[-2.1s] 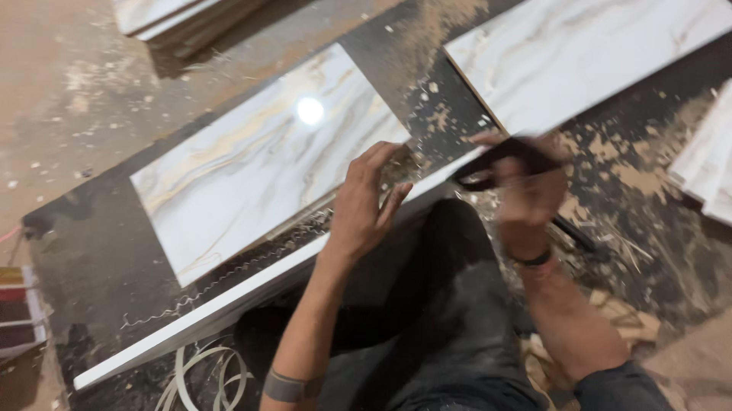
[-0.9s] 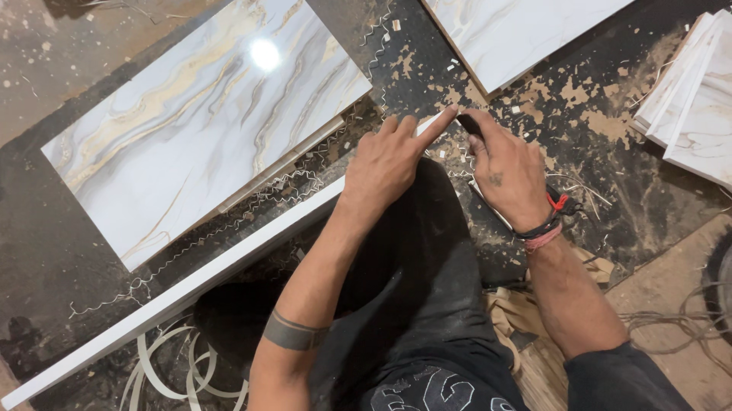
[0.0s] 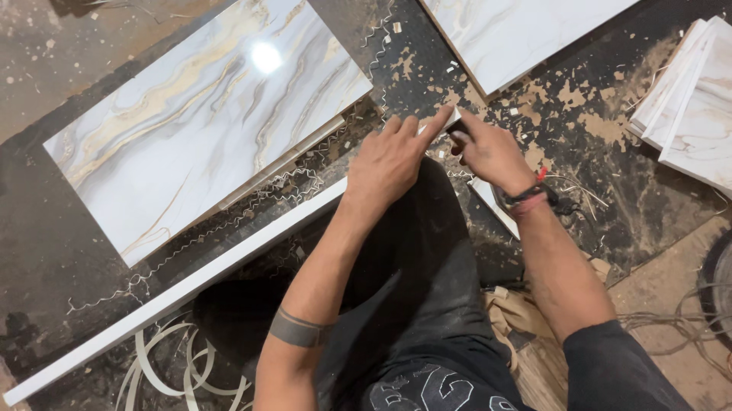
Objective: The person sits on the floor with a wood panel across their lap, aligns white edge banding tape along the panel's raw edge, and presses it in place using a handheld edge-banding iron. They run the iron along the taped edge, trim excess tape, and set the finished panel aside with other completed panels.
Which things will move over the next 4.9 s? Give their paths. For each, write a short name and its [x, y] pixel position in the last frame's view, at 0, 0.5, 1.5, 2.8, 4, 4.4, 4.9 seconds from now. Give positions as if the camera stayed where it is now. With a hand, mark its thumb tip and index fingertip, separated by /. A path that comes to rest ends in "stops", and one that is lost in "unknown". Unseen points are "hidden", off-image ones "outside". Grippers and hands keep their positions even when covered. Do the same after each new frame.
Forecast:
marble-patterned wood panel: [234, 263] [247, 247] [255, 242] [384, 153] [362, 165] [370, 166] [365, 168]
flat slotted metal blade: [457, 129] [481, 99] [357, 99] [431, 48] [290, 162] [192, 214] [393, 271]
left hand: [409, 145]/[446, 102] [295, 222]/[283, 192] [236, 261]/[203, 265] [211, 268]/[151, 258] [241, 251]/[178, 247] [241, 250]/[154, 259] [208, 277]/[189, 267]
right hand: [456, 134]/[458, 115] [492, 104]/[470, 85] [337, 156]/[323, 168] [415, 98]/[391, 112] [294, 182]/[283, 191] [174, 254]/[173, 254] [398, 277]/[386, 268]

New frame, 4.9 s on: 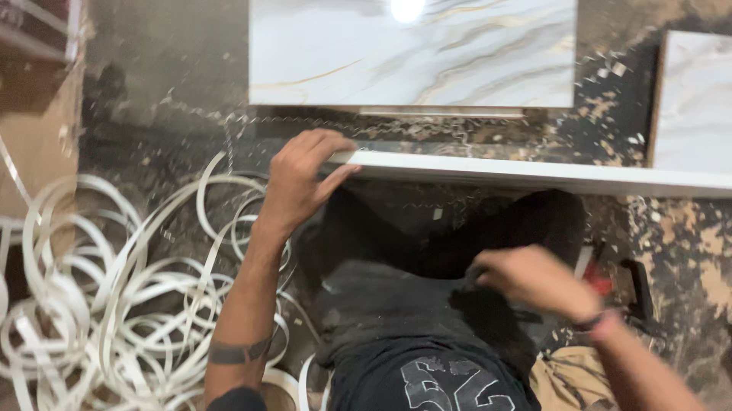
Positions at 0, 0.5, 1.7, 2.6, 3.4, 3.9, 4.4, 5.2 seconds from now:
marble-patterned wood panel: [560, 177] [556, 189] [570, 206] outside outside stops
marble-patterned wood panel: [412, 48] [412, 48] [412, 48] [412, 48] [441, 30] [443, 64] [444, 86] [436, 170]
flat slotted metal blade: [478, 274] [493, 288] stops
left hand: [358, 168]/[350, 148] [274, 143]/[311, 156] [416, 204]/[403, 169] [537, 218]/[546, 201] [405, 249]/[405, 242] [409, 234]/[410, 229] [414, 237]/[413, 229] [271, 208]/[267, 193]
right hand: [485, 283]/[474, 267] [551, 212]/[569, 170] [559, 302]/[595, 284] outside [449, 132]/[453, 83] [442, 167]/[438, 127] [468, 154]/[444, 118] [553, 195]/[552, 166]

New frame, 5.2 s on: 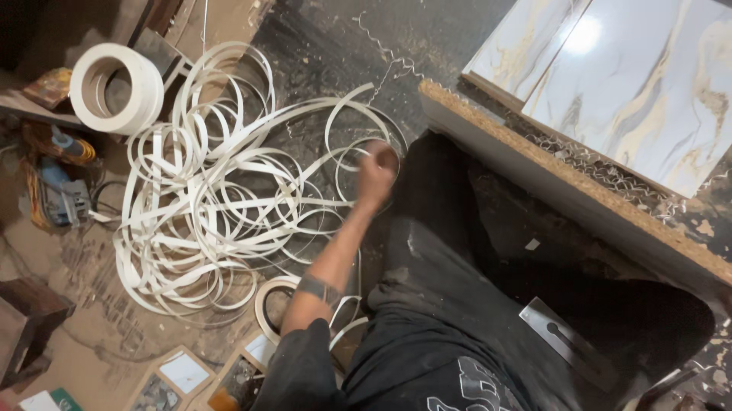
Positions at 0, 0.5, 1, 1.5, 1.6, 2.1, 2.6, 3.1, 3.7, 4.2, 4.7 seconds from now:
marble-patterned wood panel: [583, 200] [575, 199] outside outside outside outside outside outside [713, 228] outside outside
white edge banding strip: [334, 114] [335, 76] [675, 274] [697, 222] [706, 235] [695, 255] [676, 267] [684, 225] [608, 182] [627, 188] [646, 203]
left hand: [389, 153]/[392, 139] [305, 76]/[302, 75] [630, 290]/[688, 267] [634, 220]/[675, 194] [612, 222]/[657, 204] [612, 206]/[649, 203] [598, 216]/[644, 201] [579, 171]/[594, 155] [366, 42]/[375, 30] outside outside
right hand: [684, 295]/[705, 267] [694, 290]/[710, 273] [660, 271]/[689, 260] outside outside outside outside outside outside outside outside

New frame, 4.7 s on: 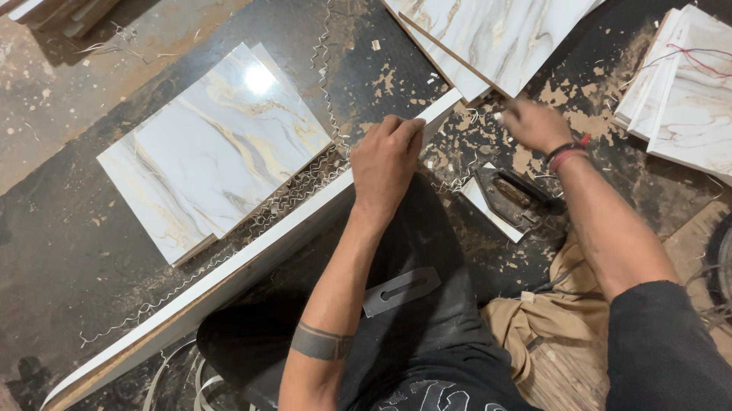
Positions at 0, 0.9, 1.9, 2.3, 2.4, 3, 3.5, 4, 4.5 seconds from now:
white edge banding strip: [263, 240] [253, 243] [248, 240] [229, 257] [228, 255] [231, 253] [256, 234] stops
black-handled metal iron: [512, 199] [542, 122] [397, 134] [342, 172] [350, 160] [447, 89] [278, 216] [357, 145] [403, 109]
left hand: [419, 132]/[418, 124] [420, 123]/[415, 121] [344, 178]/[335, 179] [310, 204]/[304, 204] [310, 203]/[304, 203] [310, 204]/[304, 201] [255, 245]/[245, 246] [244, 249]/[236, 248] [245, 244]/[234, 241]
right hand: [492, 115]/[503, 103] [565, 53]/[565, 82] [371, 63]/[402, 62] [309, 116]/[339, 100] [327, 103]/[355, 90] [440, 18]/[436, 15] [242, 169]/[268, 144] [360, 75]/[375, 52] [403, 32]/[419, 20]

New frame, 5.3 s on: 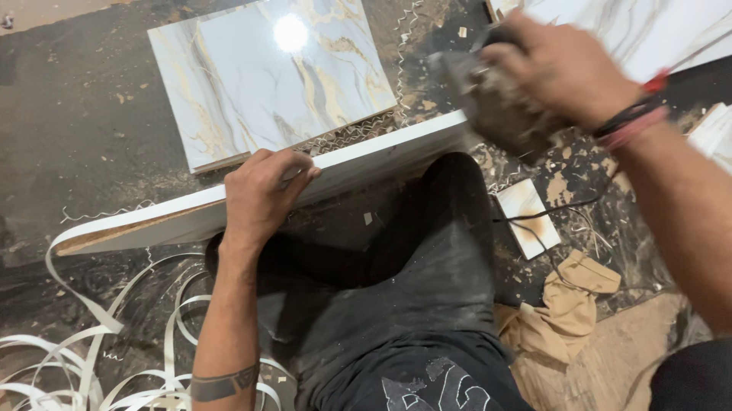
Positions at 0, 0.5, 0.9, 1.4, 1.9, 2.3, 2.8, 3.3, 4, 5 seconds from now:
white edge banding strip: [326, 160] [325, 164] [328, 160] [335, 156] [331, 147] [327, 157] [324, 157] [318, 157] [317, 165] [315, 174]
black-handled metal iron: [503, 103] [561, 89] [405, 150] [552, 87] [560, 295] [530, 206] [538, 205] stops
left hand: [316, 170]/[304, 164] [315, 173]/[306, 171] [311, 174]/[303, 170] [302, 174]/[297, 168] [278, 170]/[273, 167] [273, 179]/[268, 178] [296, 174]/[289, 167] [299, 177]/[290, 168] [302, 182]/[285, 181] [291, 190]/[276, 190]
right hand: [489, 51]/[499, 36] [555, 28]/[571, 28] [359, 109]/[375, 89] [554, 47]/[548, 45] [537, 257]/[539, 254] [534, 177]/[544, 176] [541, 33]/[541, 24] [265, 145]/[265, 104] [514, 50]/[505, 49] [551, 91]/[534, 101]

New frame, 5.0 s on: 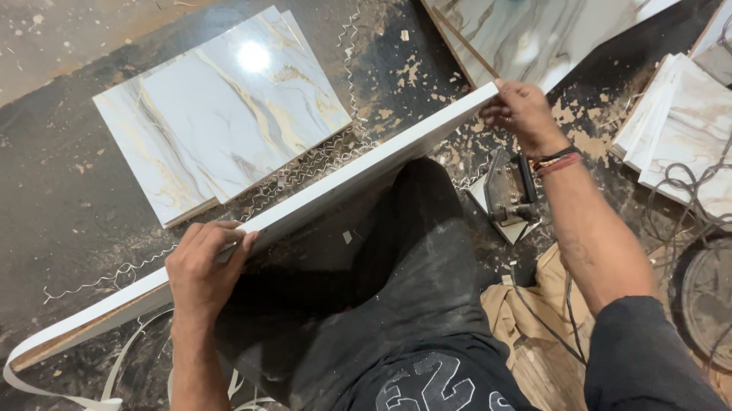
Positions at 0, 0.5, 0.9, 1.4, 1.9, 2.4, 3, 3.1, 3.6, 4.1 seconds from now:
marble-patterned wood panel: [280, 223] [279, 225] [276, 227] [274, 222] [276, 218] [277, 215] [272, 221] [274, 220] [273, 219] [307, 202]
white edge banding strip: [278, 211] [276, 216] [274, 218] [272, 211] [273, 207] [274, 206] [270, 208] [271, 208] [267, 207] [296, 191]
left hand: [254, 234]/[237, 238] [257, 237]/[239, 241] [260, 236]/[241, 239] [255, 231]/[235, 233] [254, 228]/[231, 230] [253, 228]/[230, 230] [252, 229]/[231, 229] [251, 229]/[231, 228] [243, 232]/[227, 227] [177, 269]/[162, 254]
right hand: [496, 81]/[483, 92] [500, 84]/[504, 87] [503, 90]/[509, 91] [499, 82]/[494, 89] [493, 81]/[486, 81] [498, 77]/[491, 76] [526, 19]/[517, 21] [484, 11]/[467, 15] [203, 216]/[212, 189] [322, 184]/[307, 169]

